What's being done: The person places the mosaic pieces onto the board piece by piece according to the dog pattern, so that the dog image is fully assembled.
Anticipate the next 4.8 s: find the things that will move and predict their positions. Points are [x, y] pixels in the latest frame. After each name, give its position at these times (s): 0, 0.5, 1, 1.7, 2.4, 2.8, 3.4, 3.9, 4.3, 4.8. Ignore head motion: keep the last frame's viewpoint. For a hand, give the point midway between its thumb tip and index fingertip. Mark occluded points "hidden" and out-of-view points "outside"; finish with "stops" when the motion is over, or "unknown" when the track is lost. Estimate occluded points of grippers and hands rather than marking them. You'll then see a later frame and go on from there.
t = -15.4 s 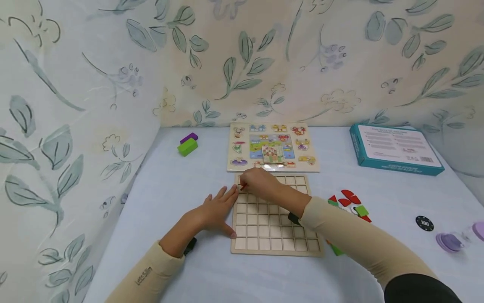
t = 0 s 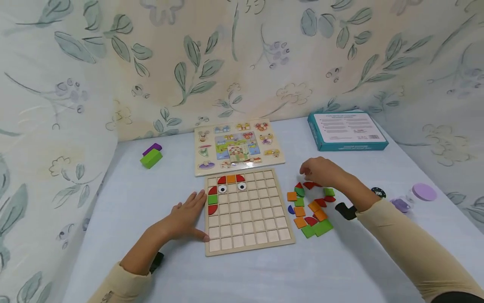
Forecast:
red triangle tile: [299, 185] [295, 186] [234, 182] [232, 187] stops
red quarter-circle tile: [316, 183] [316, 183] [316, 183] [316, 183] [319, 178] [288, 177] [243, 193] stops
red quarter-circle tile: [309, 185] [309, 185] [309, 185] [309, 185] [309, 185] [309, 185] [309, 185] [309, 185] [307, 182] [282, 180]
right hand: [302, 178] [297, 186] [238, 182] [231, 188] [315, 181] [287, 179] [242, 192] unknown

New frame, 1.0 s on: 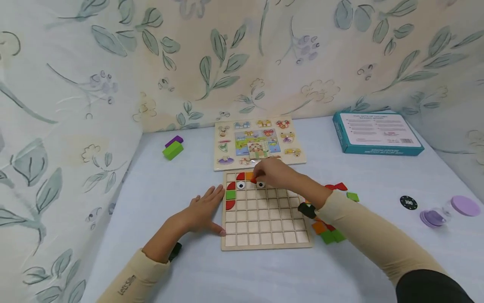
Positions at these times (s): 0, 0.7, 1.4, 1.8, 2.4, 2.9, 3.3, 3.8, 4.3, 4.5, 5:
red quarter-circle tile: [340, 187] [340, 187] [343, 182] [310, 178] [262, 192] stops
red quarter-circle tile: [330, 187] [330, 187] [330, 187] [330, 187] [330, 187] [330, 187] [330, 185] [303, 181] [262, 202] stops
right hand: [258, 181] [250, 185] [338, 185] [309, 180] [261, 191] unknown

